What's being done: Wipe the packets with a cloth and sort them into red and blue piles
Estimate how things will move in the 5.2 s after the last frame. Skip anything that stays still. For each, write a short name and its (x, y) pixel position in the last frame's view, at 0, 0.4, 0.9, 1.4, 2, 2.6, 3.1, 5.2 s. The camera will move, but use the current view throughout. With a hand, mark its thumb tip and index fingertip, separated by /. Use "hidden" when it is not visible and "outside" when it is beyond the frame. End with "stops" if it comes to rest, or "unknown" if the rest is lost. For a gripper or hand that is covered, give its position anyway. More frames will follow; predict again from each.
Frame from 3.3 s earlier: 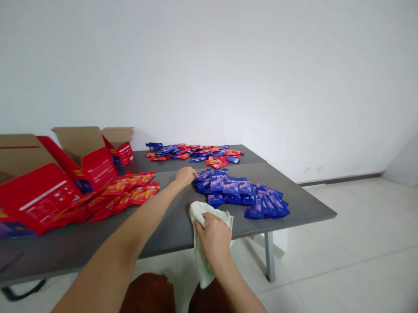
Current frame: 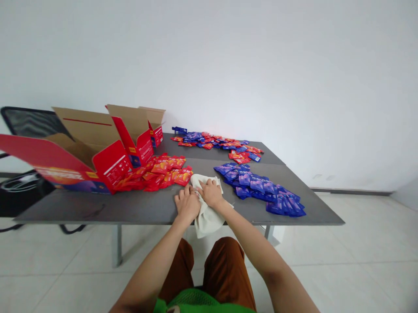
white cloth: (208, 209) (206, 201) (209, 212) (204, 198) (204, 198) (206, 202) (217, 202) (211, 219)
left hand: (196, 194)/(192, 187) (194, 195)/(195, 190) (188, 198)/(193, 194) (187, 199)/(192, 194) (187, 200)/(193, 191) (186, 200)/(193, 190) (202, 196)/(200, 183) (194, 197)/(198, 190)
right hand: (197, 188)/(199, 181) (196, 181)/(201, 181) (196, 191)/(198, 182) (196, 180)/(200, 178) (197, 181)/(201, 177) (200, 182)/(204, 180) (221, 176)/(217, 180) (205, 211)/(198, 200)

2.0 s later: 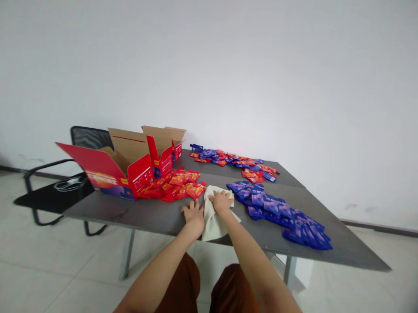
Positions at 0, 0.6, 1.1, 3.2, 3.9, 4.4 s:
white cloth: (216, 215) (218, 219) (229, 219) (222, 237) (221, 238) (221, 240)
blue packet: hidden hidden (215, 201) (215, 204) (225, 185) hidden
left hand: (199, 214)/(205, 206) (199, 214)/(205, 205) (214, 212)/(213, 198) (206, 212)/(210, 205) (220, 190)/(220, 182) (288, 202)/(294, 202)
right hand: (210, 196)/(214, 193) (213, 197)/(216, 196) (234, 193)/(230, 196) (216, 227)/(209, 215) (224, 226)/(222, 214) (234, 223)/(232, 220)

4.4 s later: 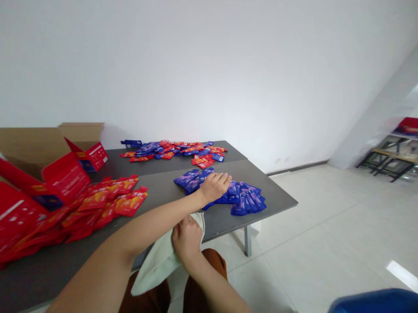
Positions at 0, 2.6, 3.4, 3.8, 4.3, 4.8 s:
white cloth: (167, 254) (144, 260) (150, 255) (151, 255) (152, 255) (154, 252)
red packet: hidden hidden (161, 209) (161, 211) (163, 209) (129, 231)
right hand: (180, 225)/(178, 222) (137, 227)/(134, 216) (127, 245)/(134, 220) (132, 241)/(137, 227) (136, 240)/(137, 222) (139, 229)/(141, 215)

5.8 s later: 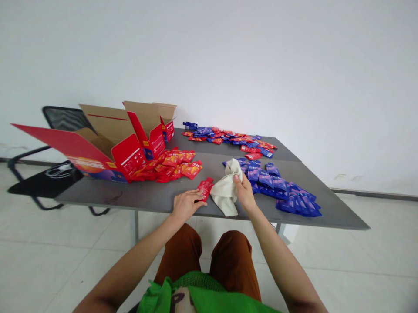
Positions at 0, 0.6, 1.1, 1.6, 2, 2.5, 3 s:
white cloth: (227, 189) (211, 193) (215, 191) (209, 199) (223, 203) (226, 210) (226, 210)
red packet: (204, 190) (198, 195) (199, 196) (204, 185) (205, 189) (192, 181) (152, 159)
left hand: (205, 201)/(205, 199) (202, 201)/(198, 201) (203, 204)/(199, 201) (202, 210)/(198, 210) (206, 194)/(198, 194) (188, 183)/(186, 180) (146, 156)/(151, 155)
right hand: (235, 176)/(232, 169) (201, 188)/(201, 178) (204, 193)/(201, 182) (206, 199)/(202, 200) (223, 197)/(222, 200) (226, 201)/(225, 205) (228, 203)/(226, 208)

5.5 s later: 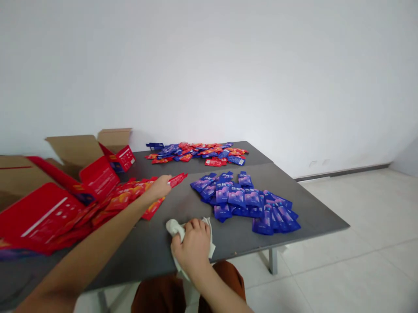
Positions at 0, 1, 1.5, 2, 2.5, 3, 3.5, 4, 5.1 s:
white cloth: (186, 242) (170, 239) (179, 232) (185, 224) (180, 248) (196, 245) (162, 248) (162, 260) (165, 268)
red packet: (176, 181) (169, 220) (155, 246) (155, 243) (164, 229) (164, 225) (167, 224) (167, 224) (162, 217)
left hand: (171, 185)/(175, 182) (156, 273)/(166, 257) (135, 272)/(158, 249) (118, 283)/(156, 258) (121, 269)/(144, 264) (156, 242)/(159, 232) (151, 240)/(156, 236) (149, 242)/(149, 241) unknown
right hand: (180, 234)/(183, 231) (137, 259)/(148, 237) (150, 242)/(157, 222) (164, 230)/(167, 217) (159, 257)/(163, 255) (201, 220)/(203, 234) (138, 248)/(145, 227) (129, 270)/(144, 236) (153, 258)/(164, 265)

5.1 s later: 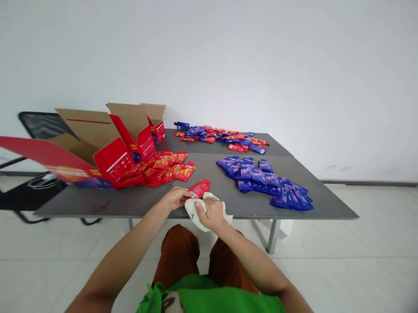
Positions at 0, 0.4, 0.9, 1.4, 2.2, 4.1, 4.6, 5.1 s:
white cloth: (204, 212) (219, 208) (219, 208) (224, 211) (222, 211) hidden (215, 194) (197, 190)
red packet: (202, 178) (201, 175) (247, 145) (254, 154) (151, 162) hidden hidden hidden
red packet: hidden hidden hidden hidden hidden hidden (201, 147) (189, 195)
right hand: (198, 203)/(201, 212) (218, 196)/(219, 206) (214, 197)/(217, 205) (217, 202)/(217, 205) (218, 198)/(219, 206) unknown

